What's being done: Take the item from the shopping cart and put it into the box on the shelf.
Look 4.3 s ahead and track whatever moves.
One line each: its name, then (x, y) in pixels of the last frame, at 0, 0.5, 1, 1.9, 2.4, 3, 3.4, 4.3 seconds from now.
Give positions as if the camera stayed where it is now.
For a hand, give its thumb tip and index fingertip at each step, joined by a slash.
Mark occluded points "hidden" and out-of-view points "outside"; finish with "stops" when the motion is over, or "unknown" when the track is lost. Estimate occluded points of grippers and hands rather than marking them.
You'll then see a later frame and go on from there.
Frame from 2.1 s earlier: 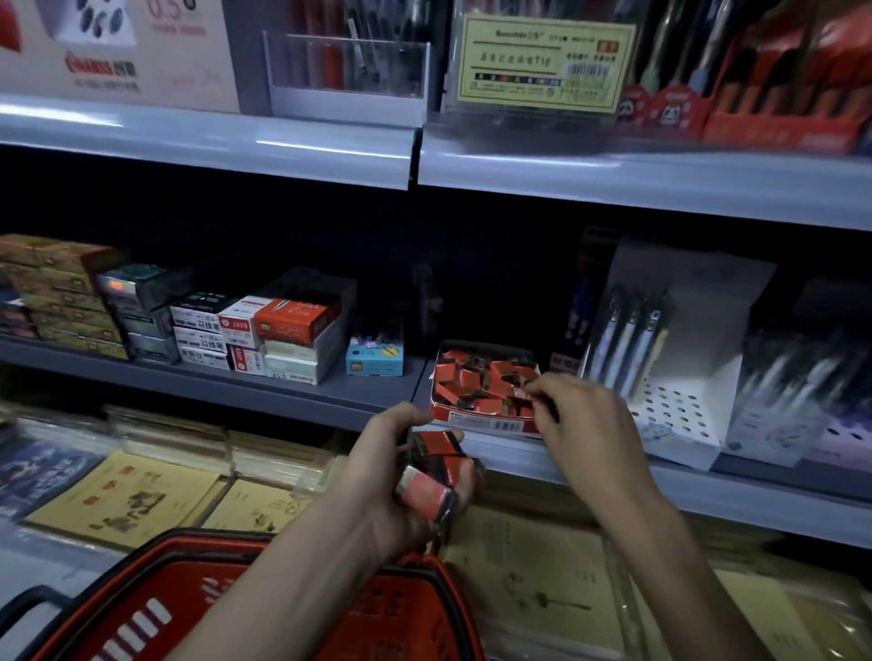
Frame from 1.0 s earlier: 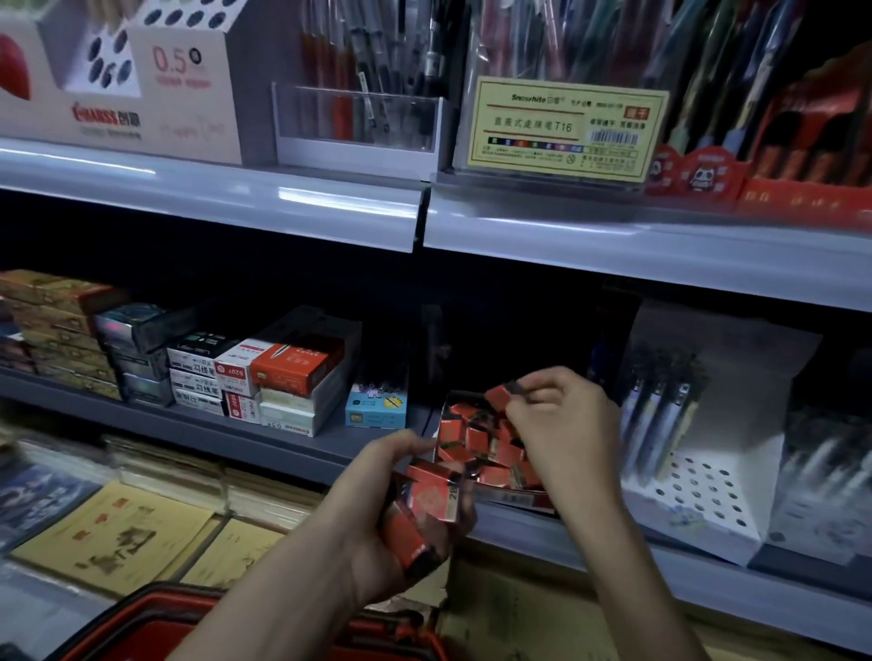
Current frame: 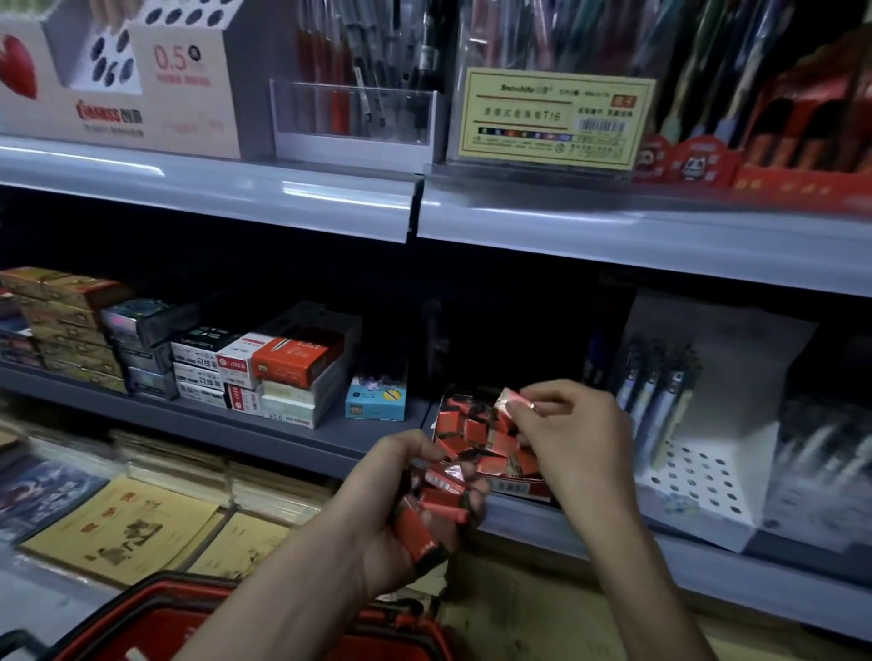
handful of red erasers: (433, 507) (402, 488) (442, 495) (461, 501) (447, 500) (428, 458) (451, 446) (447, 442)
left hand: (463, 464)/(486, 471) (437, 445)/(441, 454) (466, 439)/(481, 454) (491, 422)/(508, 465) (477, 433)/(509, 453) (416, 410)/(425, 419) (446, 414)/(452, 394) (461, 421)/(476, 426)
right hand: (509, 396)/(514, 394) (494, 387)/(483, 378) (523, 416)/(530, 413) (483, 455)/(471, 462) (538, 415)/(532, 399) (439, 476)/(460, 459) (467, 466)/(482, 445) (496, 424)/(487, 430)

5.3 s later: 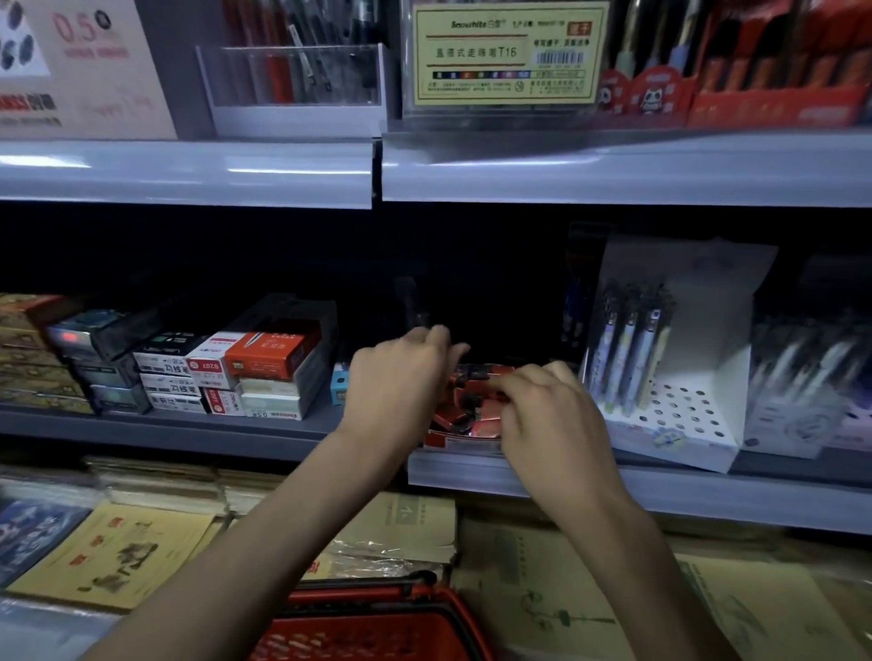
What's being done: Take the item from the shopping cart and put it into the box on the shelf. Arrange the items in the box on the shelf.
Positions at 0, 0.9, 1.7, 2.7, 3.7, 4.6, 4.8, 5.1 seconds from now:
red shopping basket: (341, 631) (341, 631) (341, 631) outside outside (156, 578) stops
red wrapped eraser: hidden (419, 426) (474, 430) stops
left hand: (462, 350)/(434, 360) (386, 358)/(440, 359) (327, 581)/(342, 508) outside outside (379, 480)/(366, 410) (429, 454)/(427, 422) (444, 426)/(448, 423)
right hand: (513, 403)/(492, 378) (407, 439)/(411, 404) (466, 550)/(467, 514) outside outside (481, 446)/(480, 417) (530, 437)/(527, 422) (523, 450)/(533, 440)

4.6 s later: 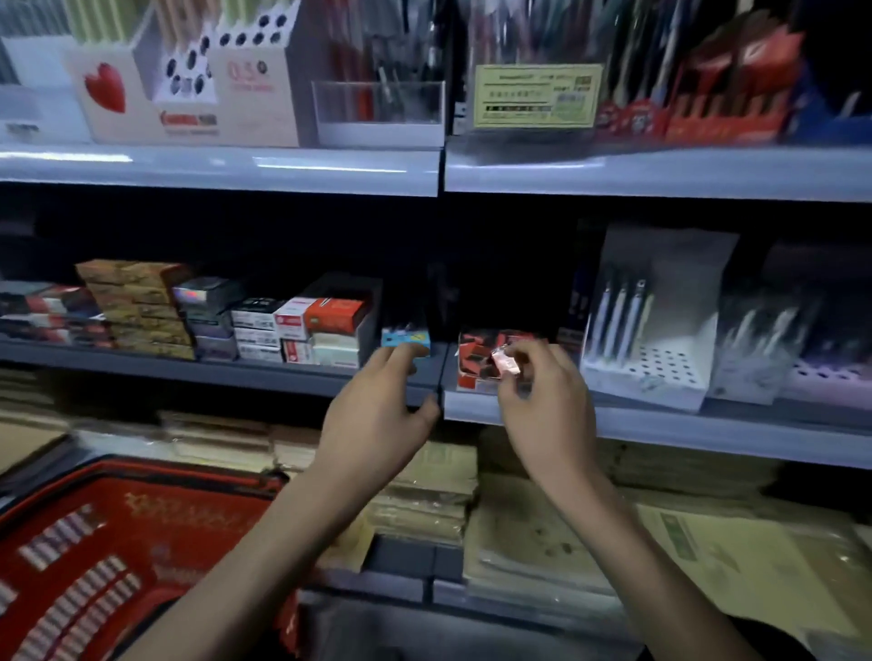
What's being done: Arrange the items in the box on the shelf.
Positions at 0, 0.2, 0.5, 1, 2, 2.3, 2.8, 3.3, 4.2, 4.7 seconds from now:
red cardboard eraser box: (493, 361) (493, 361) (507, 367) (505, 360) (514, 376) stops
red wrapped eraser: hidden hidden hidden hidden hidden hidden hidden hidden (480, 326) (533, 346)
left hand: (436, 390)/(425, 343) (465, 387)/(464, 364) (477, 368)/(479, 366) (473, 378)/(486, 356) (438, 316)/(449, 309) (426, 337)/(440, 333) (421, 337)/(434, 328) (417, 334)/(432, 325) (446, 329)/(467, 329) (446, 335)/(462, 330)
right hand: (507, 374)/(507, 353) (543, 377)/(541, 366) (537, 390)/(545, 382) (544, 368)/(551, 375) (495, 321)/(495, 322) (477, 340)/(452, 340) (479, 356)/(455, 344) (489, 362)/(463, 341) (484, 356)/(459, 328) (543, 369)/(517, 344)

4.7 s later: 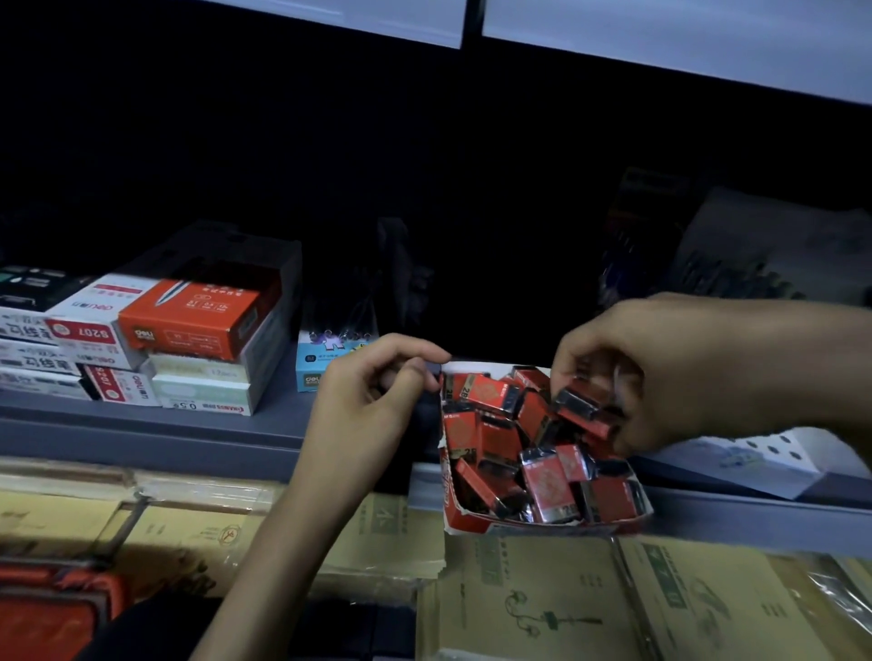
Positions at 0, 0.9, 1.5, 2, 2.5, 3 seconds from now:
red wrapped eraser: (490, 394) (466, 357) (411, 342) stops
red wrapped eraser: (586, 409) (582, 447) stops
red wrapped eraser: (458, 387) (458, 387) (458, 387) (459, 387) (457, 364) (457, 373)
left hand: (417, 362)/(448, 359) (440, 356)/(450, 345) (405, 335)/(404, 334) stops
right hand: (605, 459)/(557, 403) (463, 363)/(471, 350) (463, 352)/(466, 348) (454, 390)/(455, 366) (461, 352)/(463, 342) (466, 356)/(467, 352)

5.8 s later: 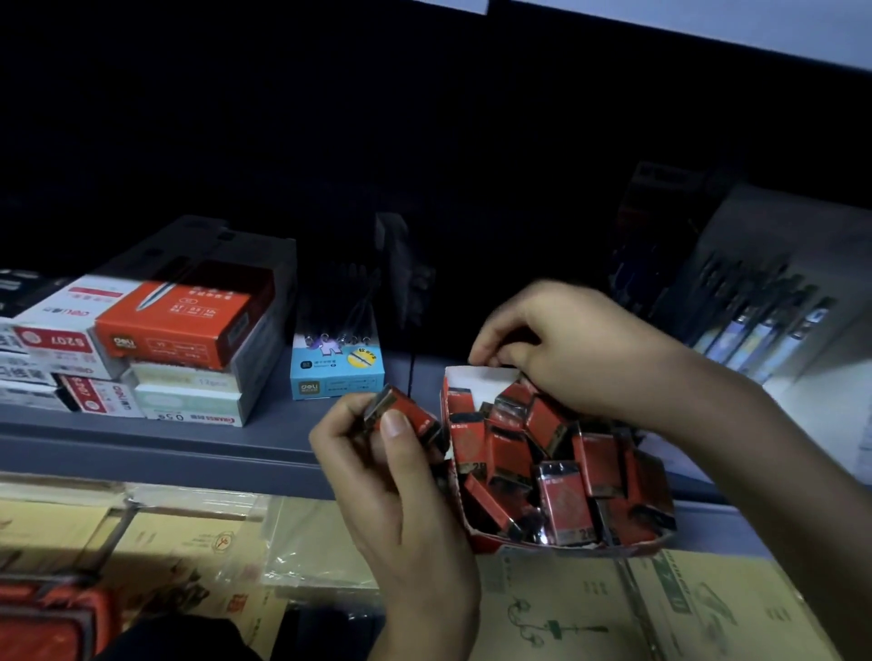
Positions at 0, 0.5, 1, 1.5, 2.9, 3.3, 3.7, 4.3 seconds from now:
red wrapped eraser: (403, 414) (451, 372) (473, 389) (462, 392) (471, 374) (457, 387) (469, 392) (465, 390)
left hand: (385, 407)/(387, 394) (420, 367)/(431, 363) (399, 380)/(425, 374) (431, 390)/(469, 385) (384, 379)/(423, 358) (428, 382)/(464, 388) (429, 381)/(468, 384) (418, 377)/(455, 386)
right hand: (501, 345)/(471, 363) (462, 397)/(452, 369) (481, 376)/(477, 359) (460, 369)/(458, 369) (476, 354)/(478, 346) (469, 373)/(473, 365) (493, 418)/(485, 400) (485, 421)/(504, 404)

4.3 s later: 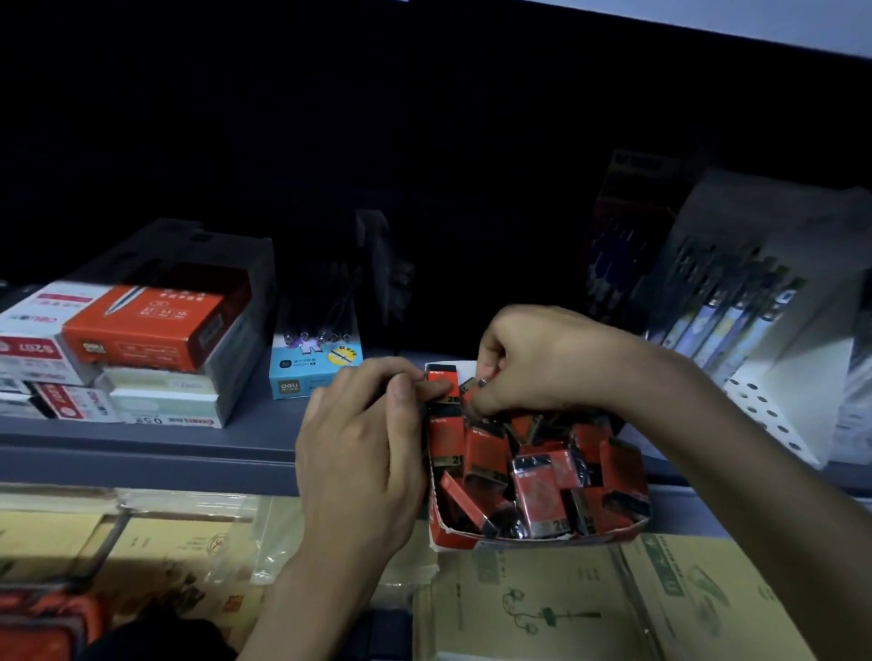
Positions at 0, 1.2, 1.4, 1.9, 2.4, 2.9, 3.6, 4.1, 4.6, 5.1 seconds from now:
red wrapped eraser: (476, 398) (480, 395) (480, 385) (480, 376) (480, 399) (476, 396) (472, 403) (472, 403) (472, 403) hidden
red wrapped eraser: (526, 427) (526, 427) (526, 427) (526, 427) (526, 427) (526, 427) (526, 427) (524, 419) (483, 371) (473, 380)
right hand: (466, 413)/(486, 396) (483, 407)/(479, 390) (481, 390)/(482, 380) (489, 362)/(463, 362) (483, 377)/(460, 385) (471, 385)/(461, 357) (501, 338)/(497, 332) (510, 426)/(536, 413) (474, 359)/(476, 342) (466, 372)/(474, 355)

